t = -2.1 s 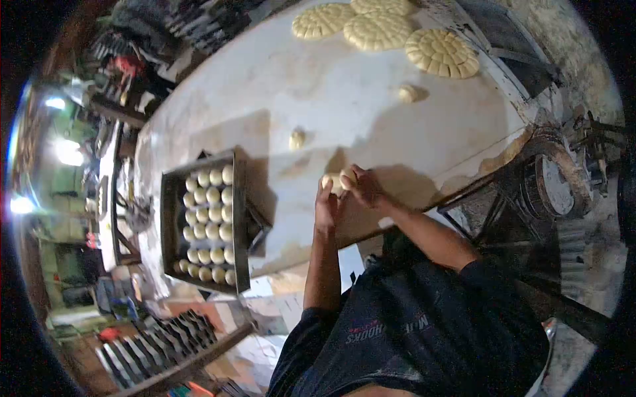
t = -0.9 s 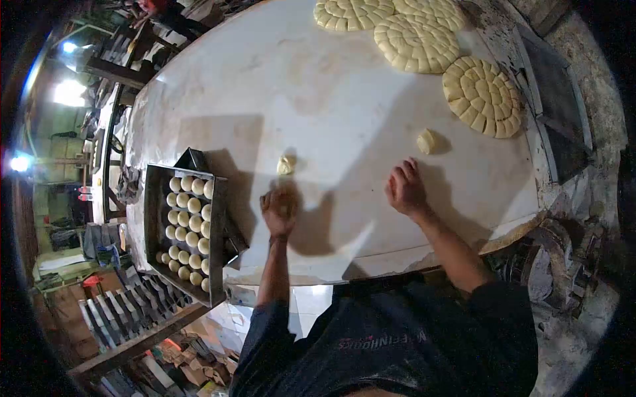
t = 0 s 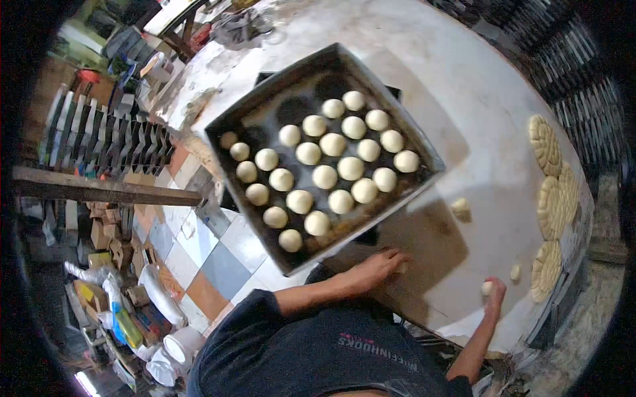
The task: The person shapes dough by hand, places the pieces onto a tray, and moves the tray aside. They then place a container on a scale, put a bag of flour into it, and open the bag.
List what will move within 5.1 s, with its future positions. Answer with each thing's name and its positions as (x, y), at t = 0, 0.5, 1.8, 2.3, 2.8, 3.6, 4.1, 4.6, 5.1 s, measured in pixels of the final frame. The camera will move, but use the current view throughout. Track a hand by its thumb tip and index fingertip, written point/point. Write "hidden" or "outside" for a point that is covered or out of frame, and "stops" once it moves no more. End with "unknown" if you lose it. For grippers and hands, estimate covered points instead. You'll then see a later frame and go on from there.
dough ball: (401, 265) (238, 121) hidden hidden hidden hidden hidden hidden hidden
dough ball: (487, 288) (248, 132) hidden hidden hidden hidden hidden hidden hidden
dough ball: (516, 272) (516, 272) (511, 300) (516, 295) (512, 287) (493, 293) (495, 290) (497, 287) (459, 317)
dough ball: hidden hidden (540, 193) (532, 193) (484, 233) (454, 253) (452, 252) (447, 203) (471, 252)
left hand: (394, 276)/(406, 260) (227, 137)/(222, 109) (547, 186)/(545, 190) (541, 186)/(533, 189) (491, 234)/(485, 226) (463, 262)/(463, 248) (457, 252)/(461, 242) (459, 210)/(460, 192) (451, 308)/(458, 306)
right hand: (488, 277)/(487, 278) (247, 141)/(245, 123) (507, 302)/(511, 298) (511, 295)/(516, 291) (509, 281)/(517, 280) (491, 285)/(494, 286) (491, 279)/(496, 278) (500, 279)/(503, 278) (456, 307)/(455, 303)

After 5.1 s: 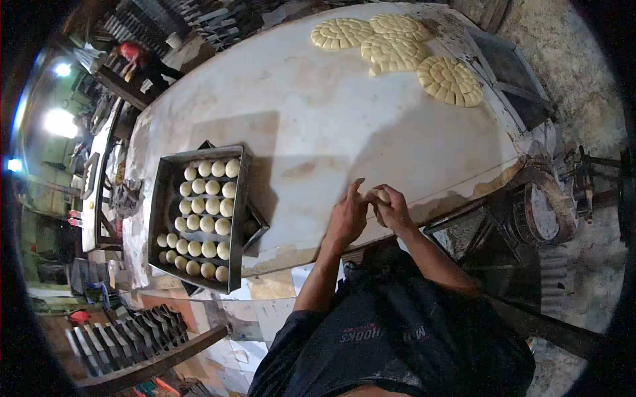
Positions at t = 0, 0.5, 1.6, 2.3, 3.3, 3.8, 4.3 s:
dough ball: (381, 197) (381, 120) (396, 133) (168, 191) hidden hidden hidden
dough ball: (311, 157) (347, 163) (323, 166) (163, 228) hidden hidden hidden
dough ball: hidden hidden hidden hidden (369, 59) (363, 49) (317, 100)
left hand: (364, 200)/(368, 192) (359, 168)/(349, 174) (330, 164)/(326, 162) (168, 229)/(160, 219) (361, 50)/(361, 53) (370, 42)/(369, 48) (319, 89)/(314, 100)
right hand: (369, 195)/(371, 193) (367, 121)/(385, 100) (389, 131)/(394, 130) (165, 193)/(161, 181) (452, 153)/(454, 155) (453, 155)/(454, 153) (448, 149)/(452, 148)

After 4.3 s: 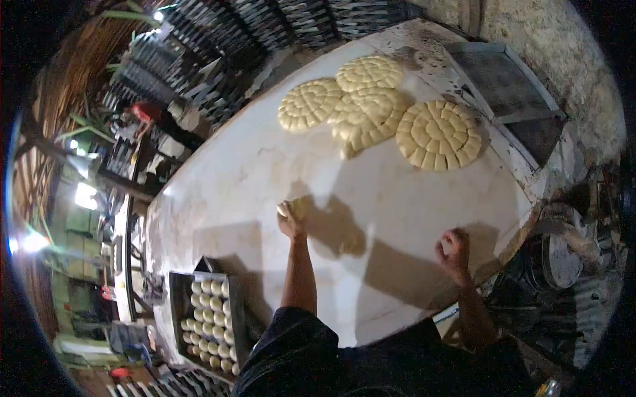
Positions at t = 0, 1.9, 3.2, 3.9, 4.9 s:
dough ball: (288, 209) (292, 288) (165, 312) hidden hidden
dough ball: (448, 245) (424, 225) (195, 295) hidden hidden
dough ball: hidden hidden hidden (344, 145) (349, 246)
dough ball: hidden hidden hidden (357, 141) (361, 233)
left hand: (286, 197)/(288, 205) (305, 281)/(300, 274) (170, 306)/(158, 293) (344, 138)/(343, 139) (350, 248)/(343, 239)
right hand: (438, 239)/(445, 235) (414, 223)/(415, 219) (199, 297)/(195, 292) (356, 133)/(353, 132) (359, 226)/(361, 237)

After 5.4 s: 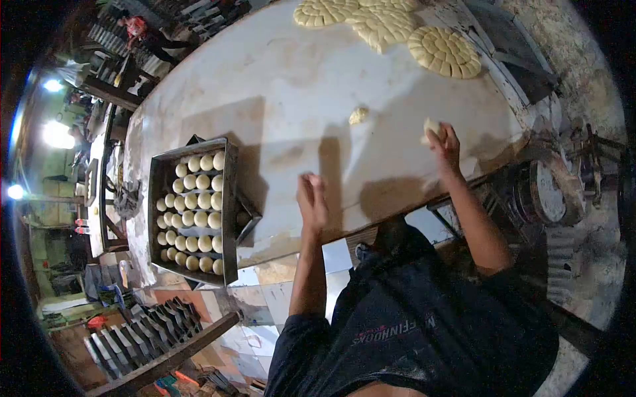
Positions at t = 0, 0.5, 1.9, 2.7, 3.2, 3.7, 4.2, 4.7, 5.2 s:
dough ball: (314, 189) (350, 157) hidden (367, 165) (360, 173) (349, 187) (314, 153) (303, 159) (301, 157)
dough ball: (431, 131) (411, 142) hidden (397, 153) (391, 148) (384, 143) (408, 126) (408, 114) (400, 108)
left hand: (320, 175)/(318, 176) (361, 153)/(351, 146) (392, 117)/(390, 110) (368, 159)/(359, 153) (316, 224)/(320, 214) (361, 183)/(362, 181) (327, 150)/(313, 140) (316, 156)/(306, 151) (306, 149)/(300, 147)
right hand: (425, 132)/(432, 124) (406, 136)/(409, 134) (391, 108)/(390, 118) (386, 152)/(404, 148) (323, 221)/(322, 226) (370, 138)/(379, 136) (393, 131)/(399, 124) (397, 114)/(399, 111) (389, 103)/(392, 100)

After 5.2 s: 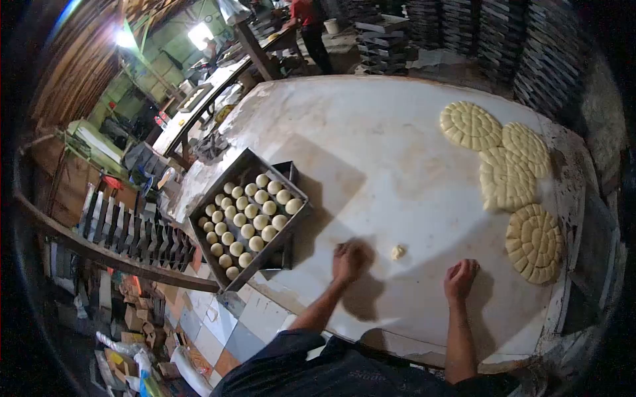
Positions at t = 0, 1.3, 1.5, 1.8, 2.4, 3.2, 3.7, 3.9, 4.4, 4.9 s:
dough ball: (353, 257) (230, 173) hidden hidden hidden hidden hidden hidden hidden hidden
dough ball: (456, 276) (278, 184) hidden hidden hidden hidden hidden hidden hidden hidden
dough ball: hidden hidden hidden (493, 202) (495, 194) (418, 283) (336, 298) (335, 276) (347, 281) (390, 259)
dough ball: hidden hidden hidden hidden (507, 197) (435, 286) (455, 329) (465, 325) (472, 308) (460, 284)
left hand: (361, 254)/(359, 248) (233, 185)/(234, 165) (325, 215)/(345, 194) (478, 216)/(479, 209) (490, 185)/(498, 192) (418, 277)/(426, 273) (346, 294)/(350, 289) (355, 282)/(357, 261) (362, 280)/(364, 267) (404, 252)/(397, 244)
right hand: (452, 266)/(456, 265) (276, 181)/(279, 175) (415, 228)/(419, 228) (500, 221)/(498, 219) (514, 196)/(510, 199) (437, 286)/(439, 280) (454, 313)/(461, 313) (456, 315)/(465, 311) (465, 303)/(469, 299) (455, 274)/(459, 274)

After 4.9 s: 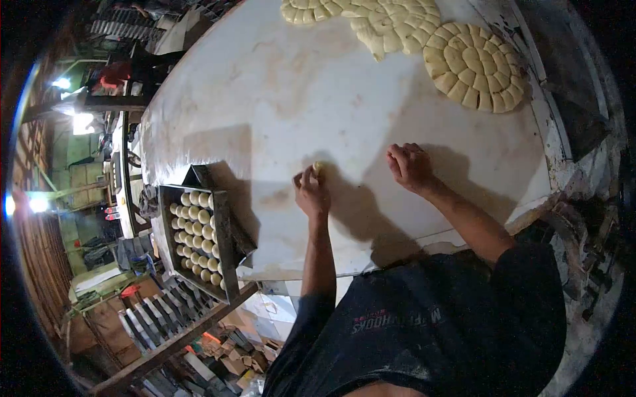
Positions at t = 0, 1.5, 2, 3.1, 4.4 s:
metal baking tray: (198, 241) (198, 241) (198, 241) (198, 241) (160, 206)
dough ball: (311, 187) (317, 201) (320, 207) (165, 208) hidden
dough ball: (404, 165) (374, 191) (370, 188) (189, 216) hidden
left hand: (323, 169)/(311, 166) (326, 192)/(317, 188) (324, 202)/(311, 193) (170, 198)/(164, 191) (164, 240)/(165, 242)
right hand: (391, 158)/(395, 154) (367, 194)/(370, 182) (364, 182)/(365, 175) (185, 216)/(187, 208) (243, 230)/(253, 218)

